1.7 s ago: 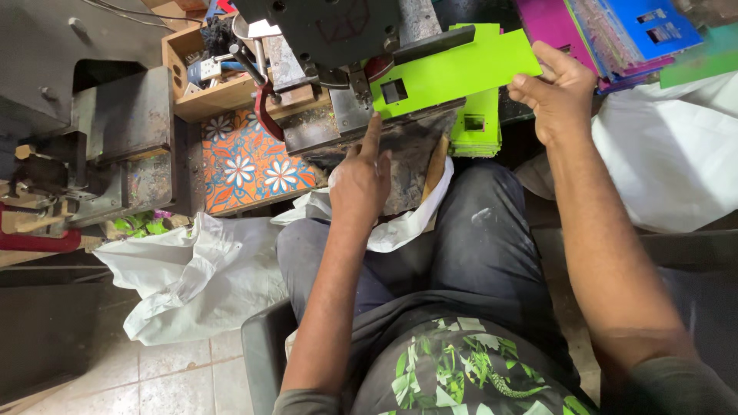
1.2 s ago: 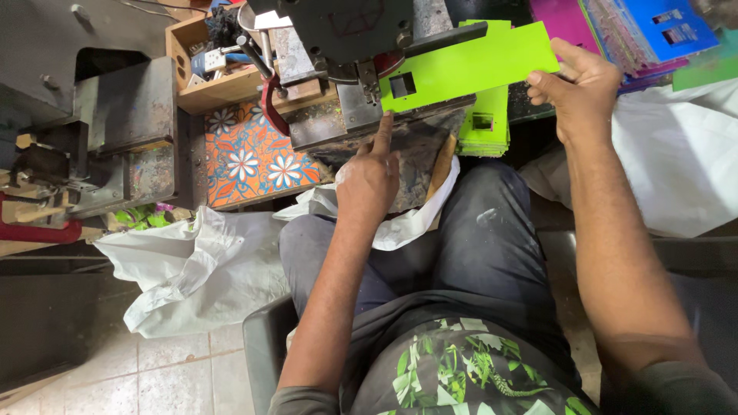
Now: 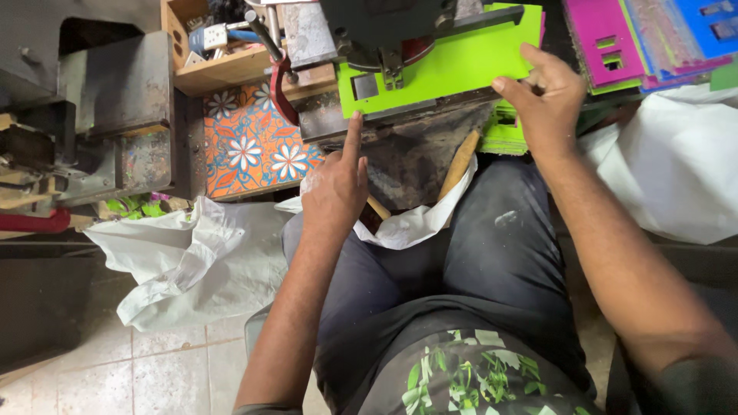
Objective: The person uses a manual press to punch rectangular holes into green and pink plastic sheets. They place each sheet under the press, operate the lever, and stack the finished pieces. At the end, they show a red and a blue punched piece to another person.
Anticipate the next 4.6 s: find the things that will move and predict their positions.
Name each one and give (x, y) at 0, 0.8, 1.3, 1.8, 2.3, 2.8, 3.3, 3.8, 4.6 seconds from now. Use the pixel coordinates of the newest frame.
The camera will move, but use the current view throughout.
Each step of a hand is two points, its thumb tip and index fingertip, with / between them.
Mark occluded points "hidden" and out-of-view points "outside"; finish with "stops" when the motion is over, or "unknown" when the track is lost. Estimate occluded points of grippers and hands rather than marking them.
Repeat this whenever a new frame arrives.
green plastic sheet: (438, 67) (428, 82) (432, 82) (429, 84) (427, 85) (428, 87) (432, 84) (436, 82) (440, 89)
right hand: (502, 81)/(521, 48) (499, 94)/(543, 49) (498, 95)/(543, 51) (496, 93)/(538, 54) (493, 93)/(522, 57) (495, 95)/(520, 58) (547, 70)/(527, 68) (517, 93)/(513, 99) (528, 84)/(527, 100)

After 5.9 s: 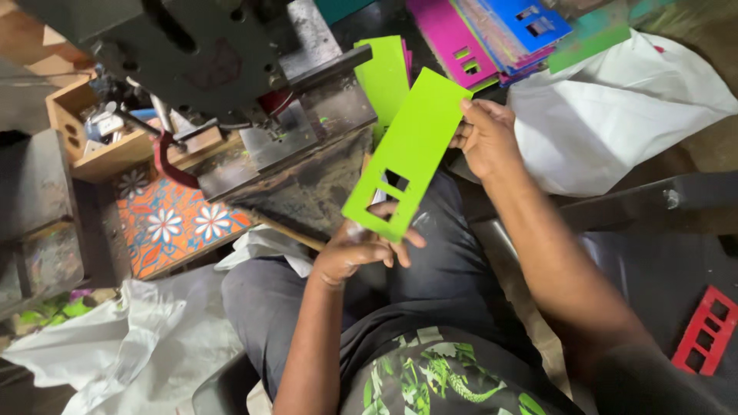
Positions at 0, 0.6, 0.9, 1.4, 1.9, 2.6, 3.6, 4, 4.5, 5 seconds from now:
green plastic sheet: (407, 153) (441, 103) (438, 16) (447, 18) (442, 34) stops
green plastic sheet: (384, 83) (384, 83) (384, 83) (384, 83) (392, 72) (378, 156) (364, 79) (355, 84) (355, 83) (318, 97)
left hand: (383, 252)/(403, 208) (458, 166)/(445, 161) (410, 214)/(399, 194) (380, 245)/(372, 229) (387, 236)/(379, 221) (336, 200)/(341, 195) (305, 193)/(279, 145) (316, 190)/(294, 140) (314, 188)/(291, 138) (291, 191)/(263, 148)
right hand: (467, 101)/(462, 106) (436, 129)/(444, 101) (429, 49)/(452, 26) (414, 32)/(451, 7) (368, 65)/(423, 4) (447, 112)/(440, 77) (426, 76)/(434, 37) (424, 84)/(429, 46) (427, 81)/(433, 48) (389, 98)/(395, 64)

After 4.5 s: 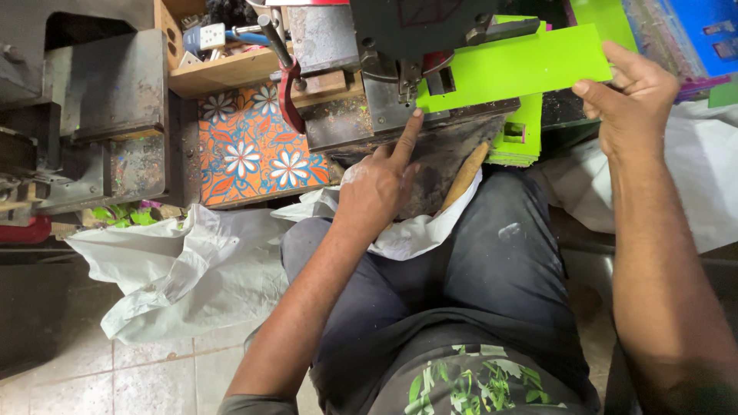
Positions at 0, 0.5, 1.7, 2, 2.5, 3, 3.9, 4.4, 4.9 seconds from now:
green plastic sheet: (513, 68) (461, 73) (449, 73) stops
left hand: (416, 172)/(416, 113) (391, 169)/(381, 115) (375, 166)/(364, 111) (374, 163)/(366, 114) (413, 192)/(390, 193) (402, 179)/(386, 184) (379, 159)/(344, 115) stops
right hand: (578, 85)/(598, 47) (528, 94)/(549, 56) (511, 97)/(533, 60) (505, 106)/(537, 61) (551, 101)/(546, 132) (555, 90)/(568, 88) (526, 97)/(540, 67) stops

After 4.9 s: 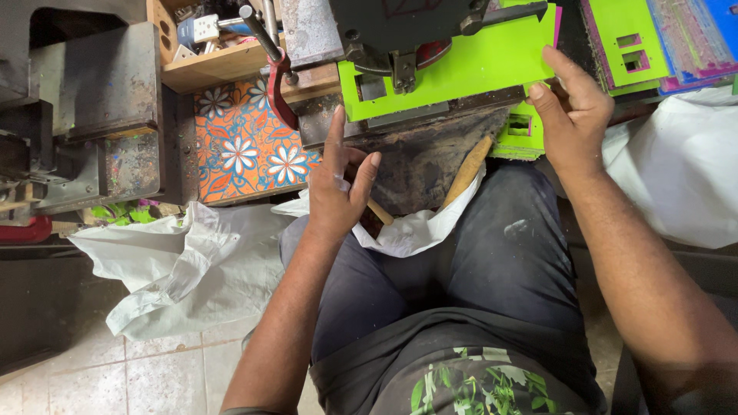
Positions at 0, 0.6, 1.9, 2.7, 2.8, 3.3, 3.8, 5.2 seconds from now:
green plastic sheet: (445, 65) (445, 65) (605, 135) (636, 14) (641, 7) (623, 21) stops
green plastic sheet: (522, 110) (522, 110) (522, 110) (522, 110) (522, 110) (580, 48) (534, 179) (515, 68)
left hand: (375, 158)/(334, 109) (374, 157)/(338, 109) (485, 245)/(481, 230) (435, 232)/(432, 196) (436, 231)/(435, 196) (450, 236)/(446, 200) (457, 219)/(459, 217) (413, 178)/(404, 118)
right hand: (532, 88)/(548, 54) (530, 89)/(548, 53) (513, 209)/(539, 156) (590, 41)/(631, 30) (582, 27)/(642, 6) (527, 37)/outside (542, 143)/(601, 86) (584, 70)/(612, 32)

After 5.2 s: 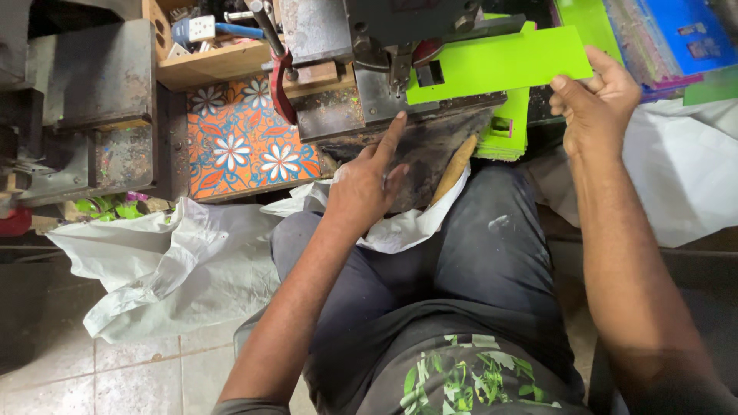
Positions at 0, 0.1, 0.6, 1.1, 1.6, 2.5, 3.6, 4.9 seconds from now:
green plastic sheet: (499, 65) (499, 65) (500, 63) (451, 69) (434, 73) stops
left hand: (404, 171)/(398, 113) (408, 169)/(402, 110) (410, 169)/(404, 107) (388, 162)/(387, 105) (370, 152)/(368, 106) stops
right hand: (556, 78)/(579, 45) (558, 78)/(580, 46) (564, 76)/(584, 43) (521, 85)/(542, 54) (498, 90)/(518, 63) stops

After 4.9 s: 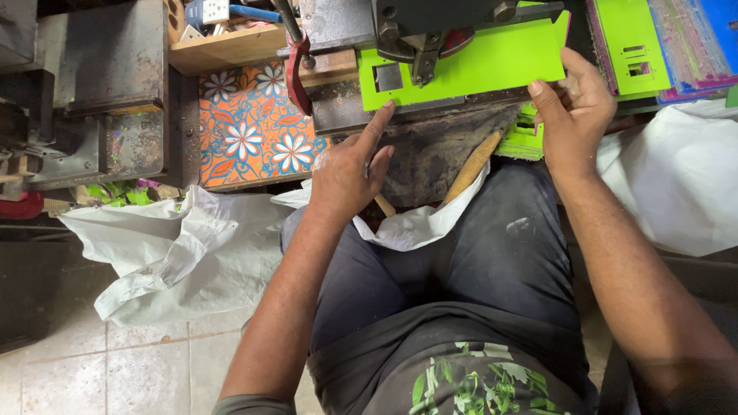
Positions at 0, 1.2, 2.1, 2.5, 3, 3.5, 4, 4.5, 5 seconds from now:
green plastic sheet: (462, 63) (477, 63) (485, 67) (536, 109) (648, 116) outside (661, 28) stops
green plastic sheet: (522, 118) (522, 118) (522, 118) (522, 118) (522, 118) (522, 118) (570, 64) (662, 94) (498, 167)
left hand: (389, 152)/(388, 103) (374, 125)/(358, 85) (371, 125)/(364, 94) (429, 167)/(427, 165) (505, 254)/(491, 205) (459, 234)/(459, 190) (459, 239)/(460, 198) (489, 223)/(467, 169) (406, 175)/(417, 174)
right hand: (533, 83)/(555, 52) (542, 78)/(563, 48) (549, 75)/(555, 54) (598, 60)/(601, 45) (530, 159)/(550, 118) (605, 26)/(634, 26) (542, 24)/(573, 39) (590, 58)/(692, 18) (565, 148)/(607, 98)

